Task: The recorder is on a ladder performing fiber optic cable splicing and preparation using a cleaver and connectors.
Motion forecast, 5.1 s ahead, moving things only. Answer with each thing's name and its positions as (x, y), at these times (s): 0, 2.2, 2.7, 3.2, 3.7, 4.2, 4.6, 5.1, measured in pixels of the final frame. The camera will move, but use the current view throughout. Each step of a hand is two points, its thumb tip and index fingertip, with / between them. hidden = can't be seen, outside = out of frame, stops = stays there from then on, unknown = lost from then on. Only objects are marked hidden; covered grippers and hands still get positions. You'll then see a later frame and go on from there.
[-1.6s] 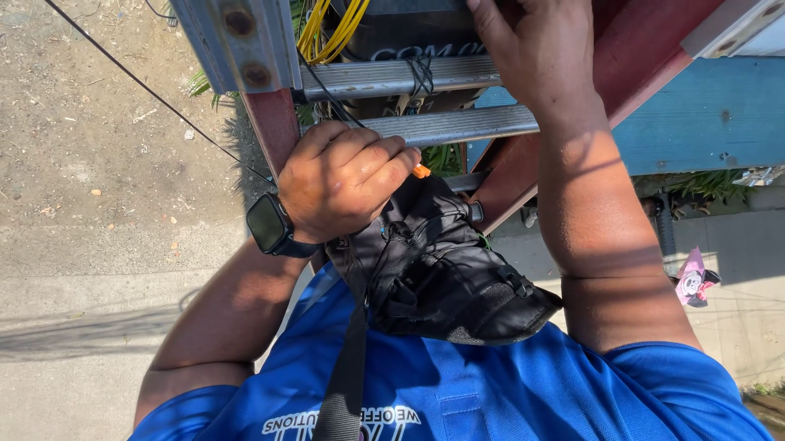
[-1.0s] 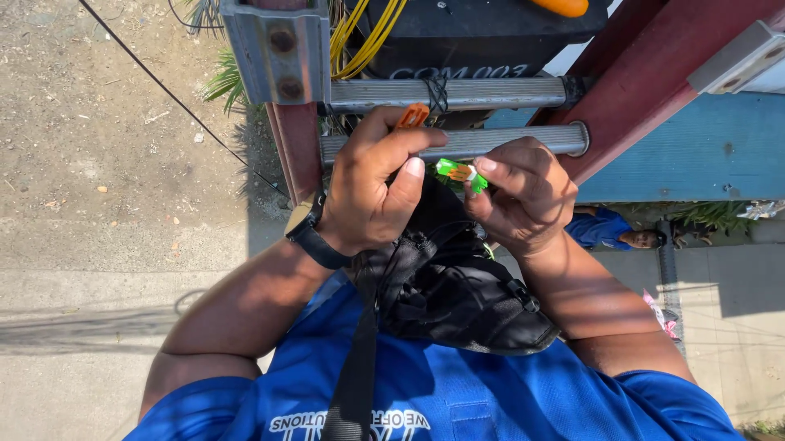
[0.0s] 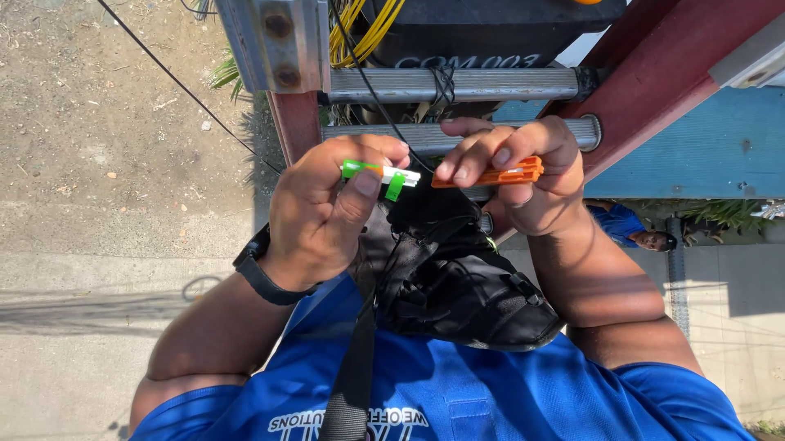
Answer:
orange fiber holder: (488, 175) (525, 120) (514, 143) (477, 174) (475, 180) (470, 150) (476, 155) (476, 157)
black fiber drop cable: (381, 110) (447, 128) (358, 95) (358, 134) (343, 159) stops
right hand: (510, 194)/(498, 165) (557, 124)/(546, 99) (527, 160)/(517, 130) (488, 301)/(466, 274) (475, 316)/(435, 275) (464, 302)/(439, 280) (437, 254)/(430, 243) (475, 253)/(477, 254)

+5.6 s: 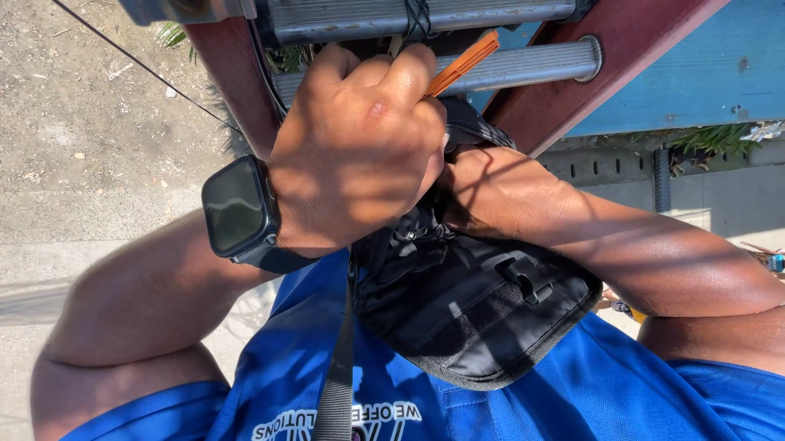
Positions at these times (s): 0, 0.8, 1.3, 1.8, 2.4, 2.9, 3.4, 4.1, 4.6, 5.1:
orange fiber holder: (460, 67) (401, 49) (435, 72) (424, 46) (432, 66) (454, 125) (216, 196) (420, 61) (435, 39) (428, 48)
black fiber cleaver: hidden (518, 166) (486, 142) (490, 131) (515, 130) (532, 100) (525, 96) (523, 1) outside outside
black fiber drop cable: (270, 86) (269, 96) (270, 86) (260, 85) (262, 68) (266, 67) (294, 23) outside outside outside
left hand: (434, 151)/(411, 138) (451, 166)/(407, 100) (469, 199)/(423, 122) (476, 196)/(426, 90) (431, 146)/(458, 95) (443, 148)/(447, 104) (280, 186)/(236, 139) (403, 110)/(413, 79) (419, 61)/(426, 68) (412, 80)/(421, 79)
right hand: (450, 204)/(453, 201) (525, 200)/(507, 135) (514, 168)/(511, 100) (529, 145)/(512, 76) (542, 151)/(490, 119) (570, 139)/(520, 98) (568, 132)/(522, 89) (563, 79)/(522, 10) (519, 50)/outside (490, 62)/outside

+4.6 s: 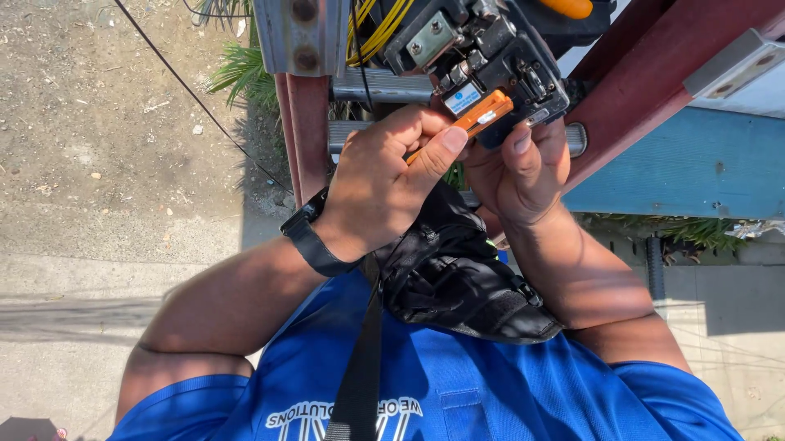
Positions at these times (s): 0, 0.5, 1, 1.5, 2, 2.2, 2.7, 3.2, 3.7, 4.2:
orange fiber holder: (469, 124) (463, 128) (467, 135) (477, 144) (462, 155) (455, 146) hidden hidden hidden hidden
black fiber cleaver: (487, 71) (471, 77) (470, 91) (465, 110) (441, 132) (431, 130) (429, 134) (425, 130) (423, 132) (418, 140)
black fiber drop cable: (362, 67) (358, 75) (357, 79) (381, 67) (368, 71) (379, 47) (375, 54) (361, 70) (362, 72) (361, 80)
left hand: (459, 136)/(458, 141) (451, 147)/(454, 147) (459, 150)/(452, 148) (480, 162)/(483, 99) (462, 173)/(462, 176) (463, 177)/(474, 163) (450, 176)/(471, 165) (459, 166)/(472, 154) (458, 159)/(465, 141) (454, 168)/(457, 156)
right hand: (524, 137)/(496, 88) (505, 142)/(497, 69) (496, 146)/(494, 76) (501, 149)/(497, 79) (502, 172)/(565, 88) (495, 168)/(544, 102) (501, 157)/(516, 127) (496, 156)/(497, 132) (494, 159)/(488, 130) (480, 200)/(480, 143)

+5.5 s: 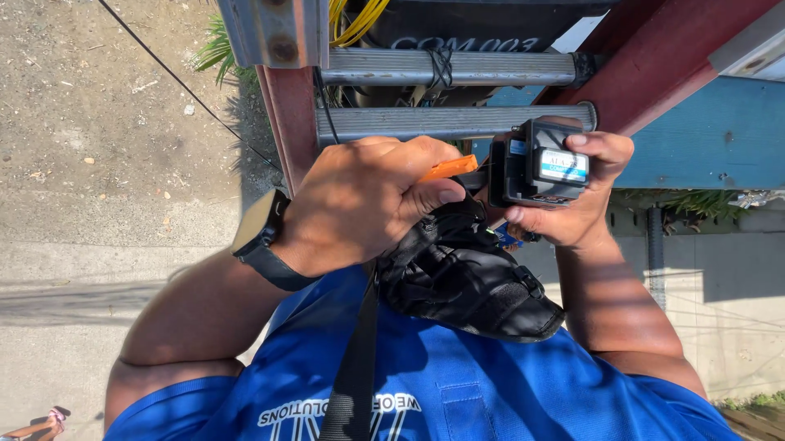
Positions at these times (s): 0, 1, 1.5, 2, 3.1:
orange fiber holder: (444, 170) (479, 135) (494, 179) (459, 178) (429, 215)
black fiber cleaver: (540, 164) (466, 232) hidden hidden hidden
black fiber drop cable: (328, 110) (346, 83) (353, 94) (337, 111) (343, 76)
left hand: (470, 198)/(453, 164) (463, 155)/(471, 111) (471, 198)/(484, 147) (463, 202)/(442, 170) (428, 248)/(472, 182)
right hand: (505, 225)/(572, 147) (458, 253)/(463, 213) (443, 229)/(438, 223) outside (416, 208)/(416, 164)

